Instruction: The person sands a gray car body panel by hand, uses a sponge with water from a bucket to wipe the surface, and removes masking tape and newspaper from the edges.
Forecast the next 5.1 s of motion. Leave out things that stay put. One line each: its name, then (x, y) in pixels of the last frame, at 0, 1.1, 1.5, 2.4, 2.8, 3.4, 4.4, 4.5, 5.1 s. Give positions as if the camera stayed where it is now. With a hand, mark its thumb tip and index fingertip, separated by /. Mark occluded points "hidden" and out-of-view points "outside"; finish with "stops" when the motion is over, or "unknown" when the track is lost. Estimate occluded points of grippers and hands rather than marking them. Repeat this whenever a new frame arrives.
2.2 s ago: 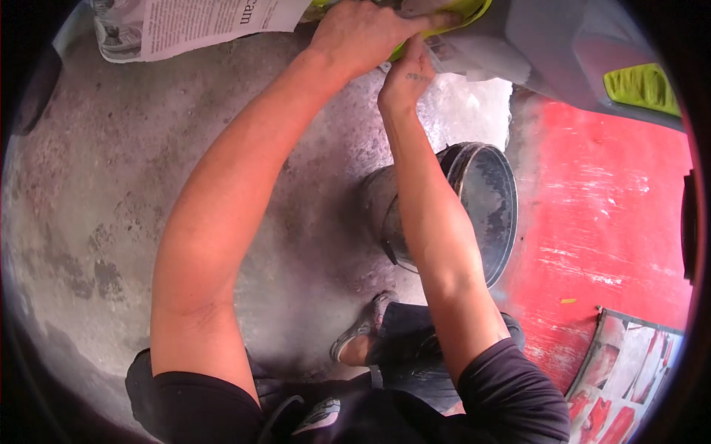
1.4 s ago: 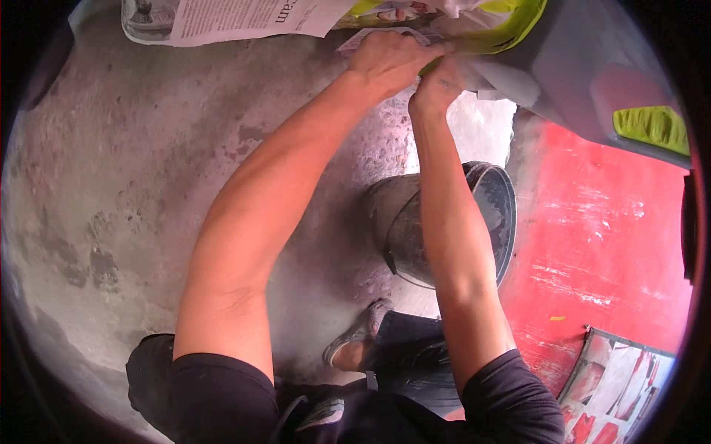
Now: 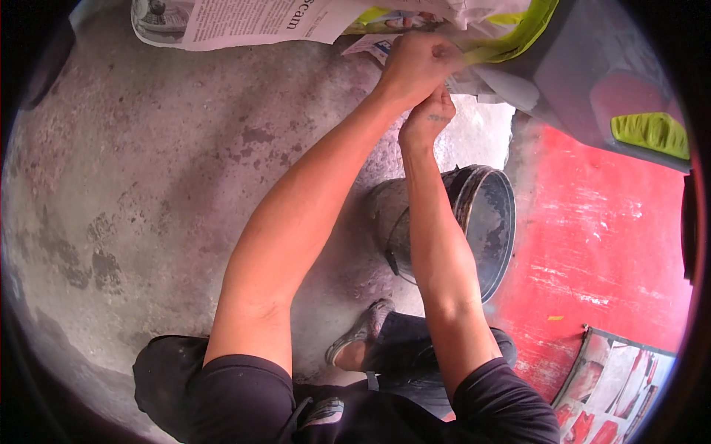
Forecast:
left hand: (463, 63)/(453, 58) (476, 61)/(469, 60) (476, 56)/(467, 56) (461, 50)/(448, 53) (453, 59)/(452, 51) (466, 65)/(478, 51) (484, 88)/(499, 54) (485, 91)/(500, 54) (450, 65)/(461, 50)
right hand: (446, 74)/(416, 76) (436, 74)/(418, 80) (424, 70)/(421, 70) (438, 50)/(427, 54) (438, 60)/(432, 60) (448, 65)/(439, 63) (454, 78)/(444, 74) (453, 78)/(443, 74) (445, 67)/(432, 62)

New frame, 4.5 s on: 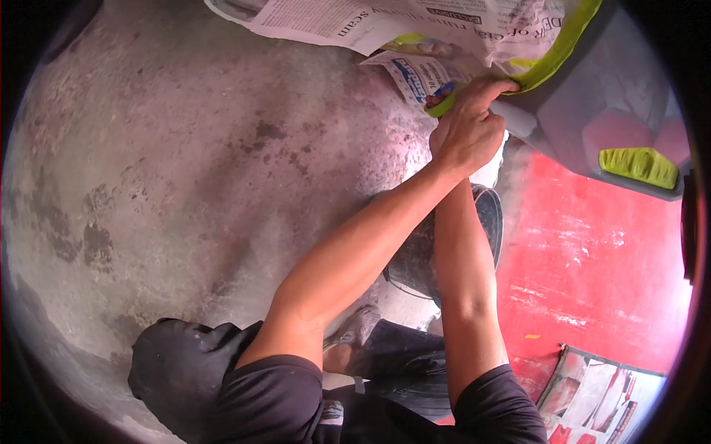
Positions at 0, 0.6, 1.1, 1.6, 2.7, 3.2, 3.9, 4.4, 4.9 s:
roll of yellow-green masking tape: hidden hidden hidden hidden (432, 143) (451, 162) (450, 156) (450, 152) (465, 156)
left hand: (492, 118)/(510, 87) (464, 91)/(476, 79) (461, 84)/(468, 78) (474, 77)/(464, 76) (461, 77)/(460, 75) (469, 101)/(481, 86) (498, 112)/(511, 92) (508, 113)/(519, 88) (472, 127)/(470, 120)
right hand: (463, 103)/(454, 98) (456, 92)/(446, 85) (459, 88)/(446, 82) (468, 89)/(445, 85) (437, 143)/(435, 161) (454, 163)/(447, 177) (466, 165)/(456, 172) (462, 175)/(454, 172) (484, 158)/(469, 160)

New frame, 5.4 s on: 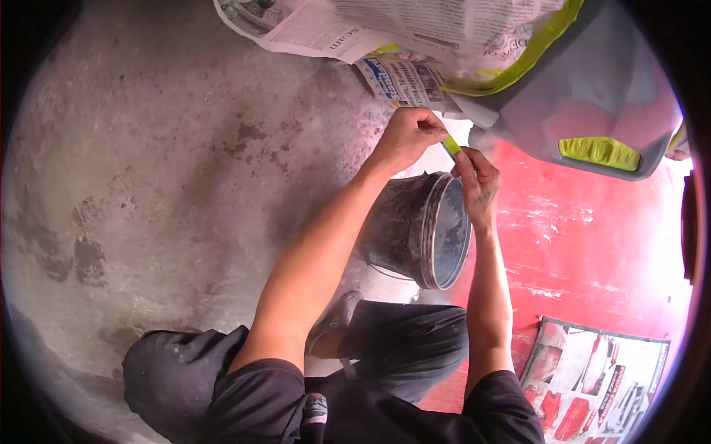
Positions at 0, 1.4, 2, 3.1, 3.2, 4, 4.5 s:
roll of yellow-green masking tape: (457, 153) (515, 115) (495, 102) (491, 101) (494, 104) (531, 109) (540, 111)
left hand: (446, 135)/(443, 133) (444, 80)/(443, 80) (447, 79)/(445, 76) (442, 83)/(439, 81) (439, 87)/(444, 82) (443, 99)/(453, 82) (450, 105)/(455, 83)
right hand: (462, 157)/(458, 152) (517, 116)/(518, 98) (498, 98)/(500, 86) (496, 93)/(493, 82) (499, 93)/(494, 83) (531, 97)/(523, 75) (537, 91)/(532, 74)

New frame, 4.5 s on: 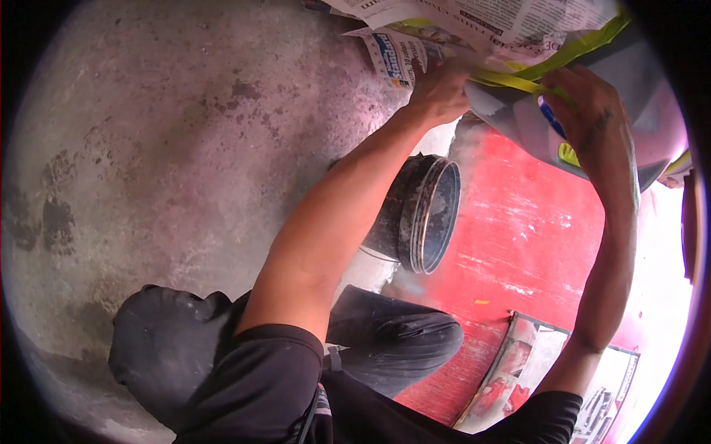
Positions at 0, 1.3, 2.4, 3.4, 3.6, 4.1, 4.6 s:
roll of yellow-green masking tape: (558, 113) (570, 102) (578, 96) (581, 100) (580, 101) (578, 105) (554, 165)
left hand: (458, 92)/(466, 72) (483, 105)/(490, 79) (494, 116)/(499, 81) (497, 118)/(505, 84) (499, 117)/(508, 82) (504, 115)/(517, 80) (492, 103)/(507, 72)
right hand: (558, 95)/(556, 78) (563, 78)/(562, 53) (574, 64)/(573, 50) (578, 67)/(575, 51) (578, 69)/(574, 53) (575, 69)/(571, 55) (559, 175)/(559, 158)

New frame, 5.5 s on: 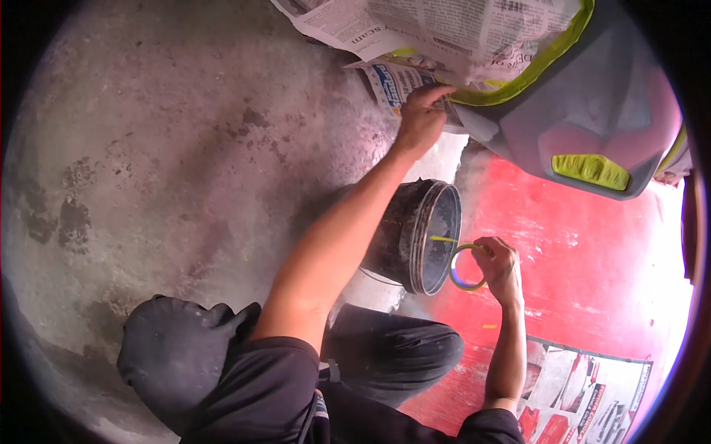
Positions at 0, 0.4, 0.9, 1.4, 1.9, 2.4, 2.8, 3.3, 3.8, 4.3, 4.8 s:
roll of yellow-green masking tape: (469, 266) (460, 262) (472, 240) (507, 213) hidden hidden hidden hidden hidden hidden hidden
left hand: (440, 113)/(456, 89) (453, 118)/(468, 96) (449, 113)/(452, 98) (500, 210)/(524, 186) (383, 122)/(385, 120) (239, 140)/(250, 135) (398, 148)/(387, 145) (404, 208)/(403, 174) (397, 206)/(402, 174) (395, 204)/(398, 176) (392, 203)/(395, 178)
right hand: (477, 251)/(479, 244) (471, 253)/(473, 243) (477, 251)/(481, 245) (497, 228)/(502, 216) (609, 429)/(623, 395) unknown

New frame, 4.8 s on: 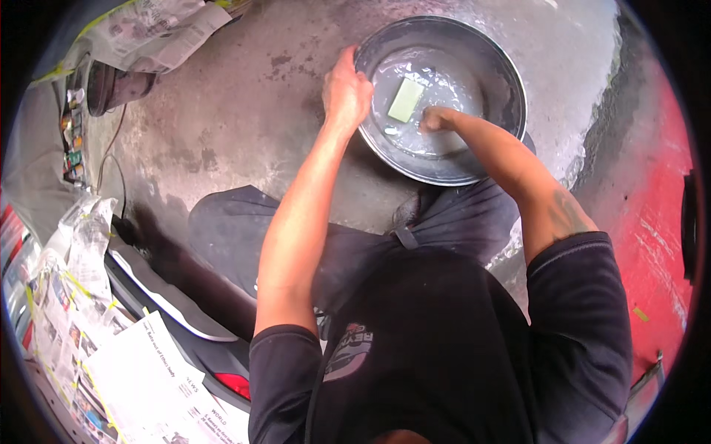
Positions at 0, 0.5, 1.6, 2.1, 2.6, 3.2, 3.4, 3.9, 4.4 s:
pale green sanding block: (405, 100) (405, 100) hidden (450, 128) (458, 110) (478, 89) stops
tan and black sandpaper sheet: hidden hidden hidden (436, 143) (432, 113) (447, 128) (459, 102) stops
right hand: (423, 135)/(426, 130) (424, 122)/(415, 108) (413, 128)/(413, 125) (437, 116)/(442, 118) (435, 104)/(431, 107) (426, 89)/(424, 82) (387, 106)/(390, 99) (434, 133)/(435, 129) (444, 154)/(431, 150)

